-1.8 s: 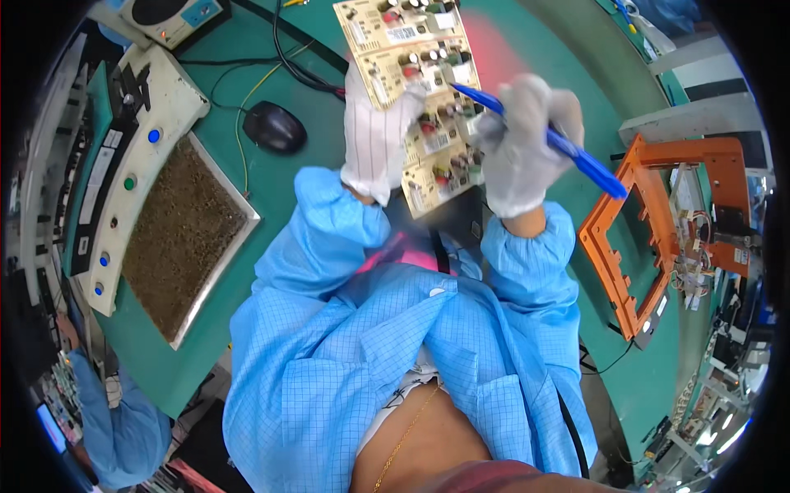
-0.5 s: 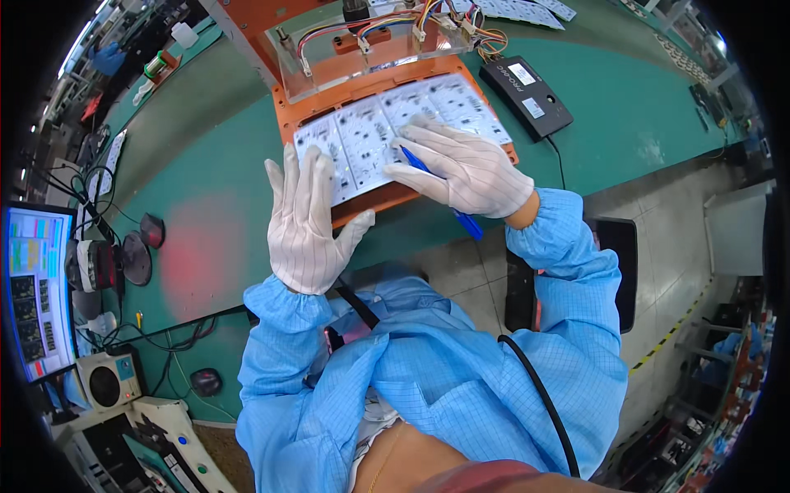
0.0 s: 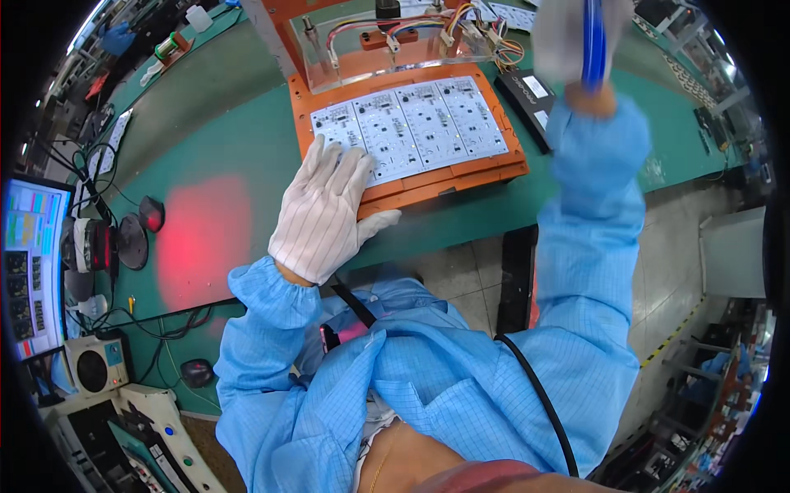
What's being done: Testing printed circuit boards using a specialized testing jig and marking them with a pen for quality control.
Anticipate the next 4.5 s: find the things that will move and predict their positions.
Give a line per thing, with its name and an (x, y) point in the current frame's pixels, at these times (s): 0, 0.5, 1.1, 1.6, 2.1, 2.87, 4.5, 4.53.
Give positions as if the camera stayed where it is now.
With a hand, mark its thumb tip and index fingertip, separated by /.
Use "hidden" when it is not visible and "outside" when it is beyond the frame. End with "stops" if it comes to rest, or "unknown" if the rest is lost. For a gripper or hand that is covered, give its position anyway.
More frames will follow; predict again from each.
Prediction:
blue pen: (594, 43) (461, 52) (376, 273) (421, 234) (465, 215) (572, 291) (539, 305) (526, 301)
pink bubble wrap sheet: hidden hidden hidden hidden hidden (611, 306) (611, 306) (552, 278)
left hand: (383, 219)/(357, 161) (284, 269)/(228, 244) (260, 279)/(213, 266) (302, 279)/(263, 239) (292, 249)/(302, 214) (488, 303)/(510, 307) (533, 261)/(540, 259) (512, 257)/(519, 259)
right hand: (458, 26)/outside outside (335, 229)/(313, 225) (403, 212)/(386, 211) (456, 178)/(465, 164) (585, 274)/(591, 256) (555, 316)/(557, 316) (537, 310)/(539, 307)

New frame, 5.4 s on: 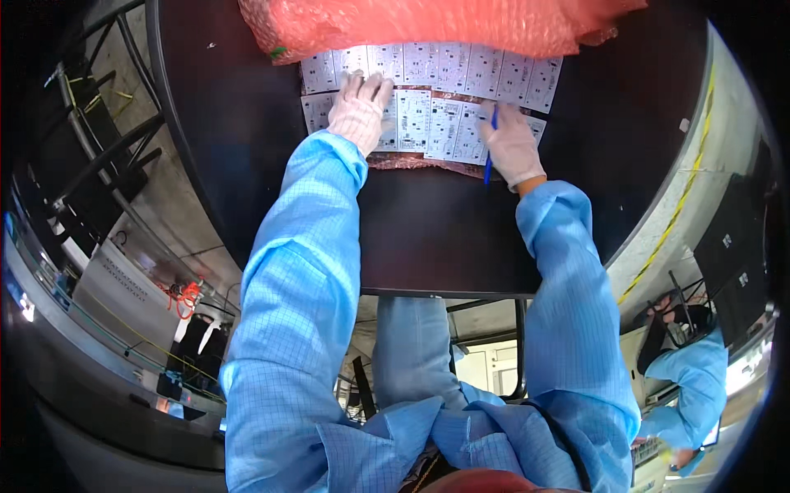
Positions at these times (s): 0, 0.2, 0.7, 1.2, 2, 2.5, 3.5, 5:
blue pen: (491, 144) (495, 135) (491, 100) (502, 71) (498, 140) (574, 218) (710, 351) outside
four-section circuit board panel: (481, 133) (485, 136) (486, 111) (488, 112) (480, 136) (539, 163) (691, 272) outside
four-section circuit board panel: (499, 74) (499, 74) (499, 74) (477, 55) (487, 97) (595, 119) hidden outside
four-section circuit board panel: (367, 121) (371, 135) (373, 91) (375, 91) (380, 99) (408, 128) (541, 108) (604, 448)
four-section circuit board panel: (368, 67) (368, 67) (368, 67) (368, 67) (368, 67) (368, 67) hidden (600, 426)
left hand: (390, 114)/(386, 80) (380, 133)/(373, 100) (384, 63)/(381, 29) (378, 81)/(349, 56) (384, 90)/(365, 63) (422, 89)/(425, 76) (503, 151)/(464, 116) (616, 450)/(618, 434)
right hand: (488, 131)/(487, 121) (495, 126)/(490, 116) (502, 87)/(504, 68) (500, 52)/(512, 34) (509, 128)/(509, 123) (558, 188)/(587, 194) (721, 307)/(725, 292) outside

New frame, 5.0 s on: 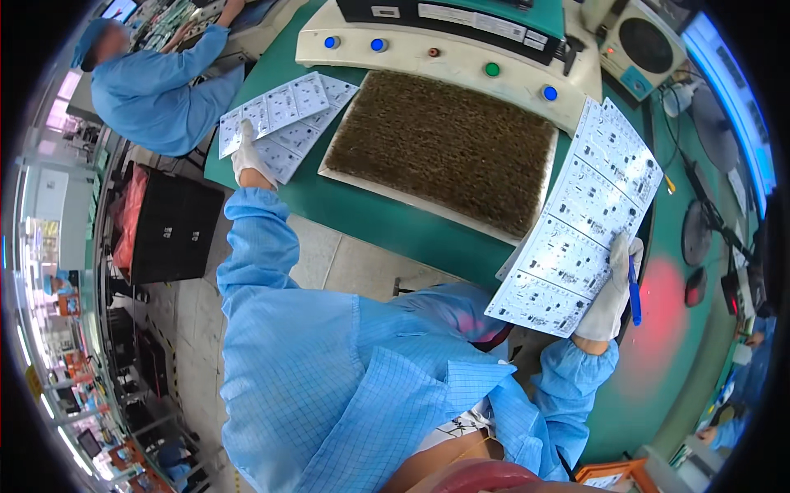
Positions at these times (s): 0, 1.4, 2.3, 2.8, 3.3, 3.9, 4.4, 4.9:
blue pen: (633, 286) (496, 100) (639, 269) (487, 164) (439, 95) (472, 6) (485, 155) (543, 216)
four-section circuit board panel: hidden outside outside outside outside outside (472, 100) (453, 144)
four-section circuit board panel: (578, 222) (460, 44) (616, 205) (475, 135) (429, 57) outside outside outside
four-section circuit board panel: (580, 142) (248, 24) (296, 15) (314, 23) stops
four-section circuit board panel: (274, 112) (272, 90) stops
left hand: (245, 121)/(258, 130) (251, 65)/(258, 61) (291, 15)/(293, 9) (273, 21)/(268, 5) (381, 92)/(393, 75) (232, 70)/(243, 50) (297, 2)/outside outside
right hand: (623, 239)/(615, 249) (484, 47)/(485, 53) (628, 222)/(640, 205) (469, 165)/(466, 116) (430, 100)/(421, 68) outside (465, 116)/(466, 105) (537, 189)/(536, 156)

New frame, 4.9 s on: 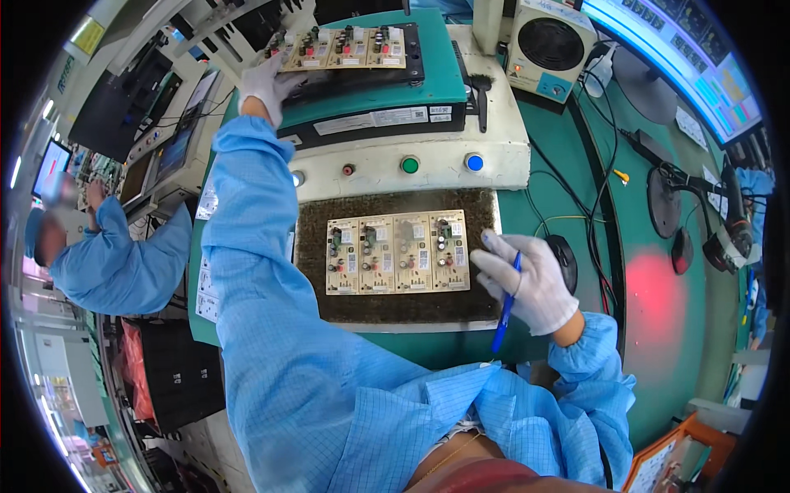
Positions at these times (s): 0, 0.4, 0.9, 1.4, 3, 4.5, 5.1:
blue pen: (507, 303) (484, 214) (482, 210) (479, 214) outside hidden hidden
four-section circuit board panel: (397, 253) (397, 253) (397, 253) (397, 253) (629, 306) (611, 318) (626, 286)
four-section circuit board panel: (336, 49) (343, 64) stops
left hand: (284, 59)/(286, 57) (280, 135)/(272, 116) (291, 192)/(298, 164) (292, 192)/(306, 164) (655, 337)/(664, 315) (642, 328)/(641, 312) (649, 294)/(652, 280)
right hand: (495, 275)/(484, 251) (489, 188)/(472, 164) (492, 186)/(463, 157) (486, 189)/(469, 166) (662, 463)/(684, 445) unknown

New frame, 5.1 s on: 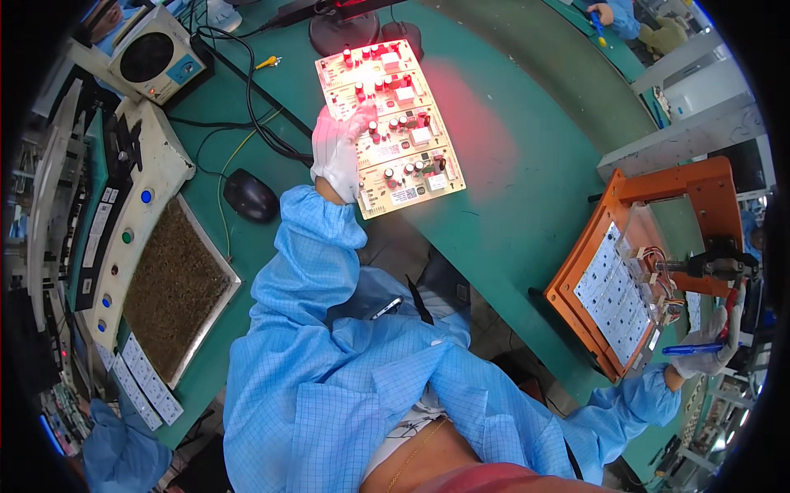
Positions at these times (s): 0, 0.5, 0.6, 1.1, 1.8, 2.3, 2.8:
blue pen: (697, 349) (695, 347) (693, 347) (702, 391) (464, 229) (453, 216) (551, 289)
four-section circuit board panel: (390, 126) (384, 92) (385, 93) (369, 61) (384, 125) (365, 136) (393, 117)
left hand: (364, 115)/(361, 99) (356, 87)/(350, 67) (359, 85)/(350, 63) (352, 45)/(345, 43) (351, 128)/(348, 110) (318, 166)/(309, 130) (394, 172)/(358, 114)
right hand: (729, 334)/(738, 312) (729, 340)/(738, 308) (730, 341)/(738, 307) (720, 388)/(738, 337) (399, 198)/(412, 207) (395, 169)/(389, 170) (508, 217)/(494, 185)

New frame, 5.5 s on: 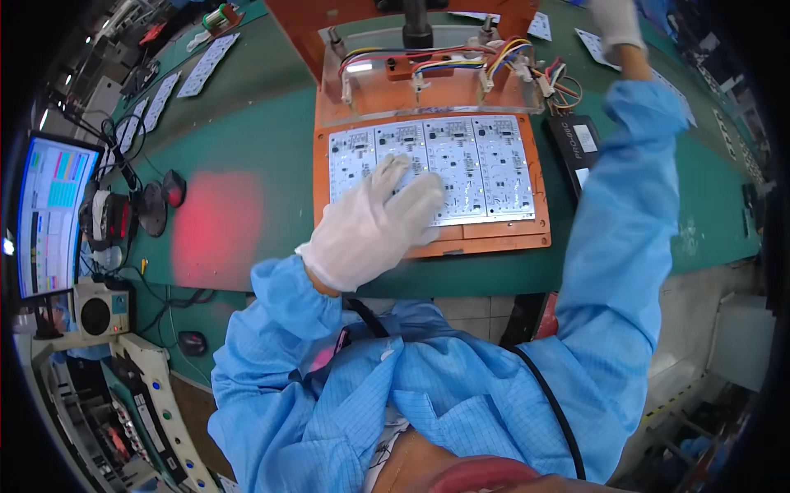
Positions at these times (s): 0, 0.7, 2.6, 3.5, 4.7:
blue pen: hidden (498, 130) (147, 317) (174, 344) (186, 382)
four-section circuit board panel: (431, 173) (412, 173) stops
four-section circuit board panel: hidden hidden (95, 246) (131, 414) (135, 421)
left hand: (429, 241)/(436, 197) (306, 231)/(283, 195) (210, 437)/(194, 425) (148, 440)/(142, 444) (210, 465)/(196, 461)
right hand: outside (450, 28)/outside (100, 292)/(99, 273) (157, 341)/(154, 330) (179, 383)/(177, 378)

